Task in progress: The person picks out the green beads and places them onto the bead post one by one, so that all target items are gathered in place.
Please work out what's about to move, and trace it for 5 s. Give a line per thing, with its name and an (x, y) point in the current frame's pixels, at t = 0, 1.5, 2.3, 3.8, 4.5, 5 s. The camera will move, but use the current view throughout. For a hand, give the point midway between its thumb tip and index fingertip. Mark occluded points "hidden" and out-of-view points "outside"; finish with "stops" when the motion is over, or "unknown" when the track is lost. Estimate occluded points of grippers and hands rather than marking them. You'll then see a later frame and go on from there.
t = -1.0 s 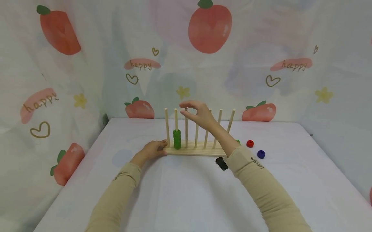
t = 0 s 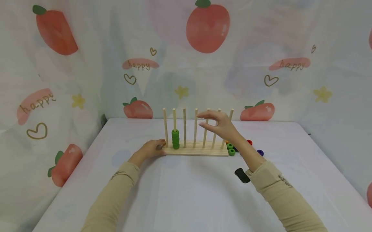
green wooden bead: (231, 152) (231, 152) (231, 152) (231, 152) (228, 152) (218, 148)
right hand: (205, 121) (242, 141) (242, 149) (239, 152) (235, 152) (225, 148)

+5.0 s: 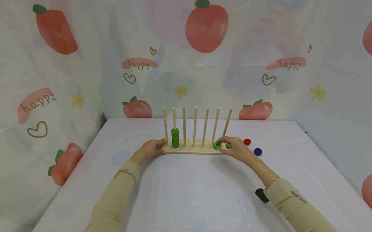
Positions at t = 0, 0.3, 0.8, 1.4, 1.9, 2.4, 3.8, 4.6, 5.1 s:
green wooden bead: (217, 146) (210, 142) (197, 137) (187, 123) (178, 111) (174, 105) (174, 127) stops
right hand: (224, 146) (217, 143) (204, 137) (194, 125) (185, 112) (181, 106) (188, 109) (205, 114) (222, 120)

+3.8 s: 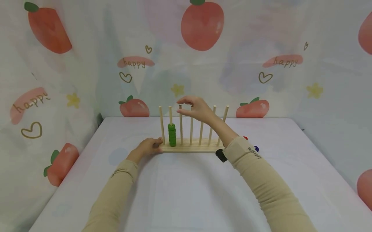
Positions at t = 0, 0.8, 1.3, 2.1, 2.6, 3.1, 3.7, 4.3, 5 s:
right hand: (184, 107) (201, 113) (218, 118) (235, 132) (237, 138) (236, 140) (234, 141) stops

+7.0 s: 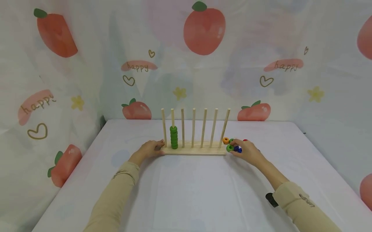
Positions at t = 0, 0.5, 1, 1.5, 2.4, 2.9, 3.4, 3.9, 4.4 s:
green wooden bead: (230, 148) (225, 149) (219, 148) (211, 147) (193, 131) (184, 119) (177, 113) (223, 191) hidden
right hand: (237, 149) (232, 149) (225, 147) (217, 147) (200, 133) (191, 120) (184, 113) (189, 131) (257, 221)

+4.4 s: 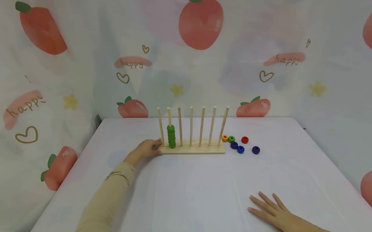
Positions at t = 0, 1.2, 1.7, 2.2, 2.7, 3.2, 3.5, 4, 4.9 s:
green wooden bead: hidden (242, 182) (238, 175) (238, 175) (238, 175) (238, 174) (237, 171) (230, 161) (213, 146)
right hand: (257, 221) (223, 165) (226, 155) (235, 160) (240, 170) (244, 174) (243, 171) (236, 162) (219, 146)

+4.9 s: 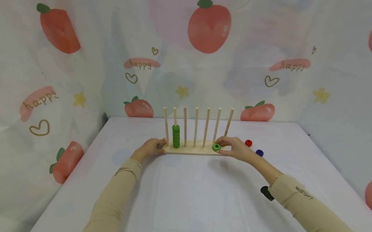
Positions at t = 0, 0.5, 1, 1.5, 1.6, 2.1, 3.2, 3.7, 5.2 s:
green wooden bead: (216, 148) (209, 141) (199, 133) (189, 120) (187, 118) (181, 107) (175, 108) (175, 123) (175, 123)
right hand: (222, 148) (215, 142) (206, 134) (197, 122) (194, 119) (189, 108) (182, 106) (185, 107) (231, 113)

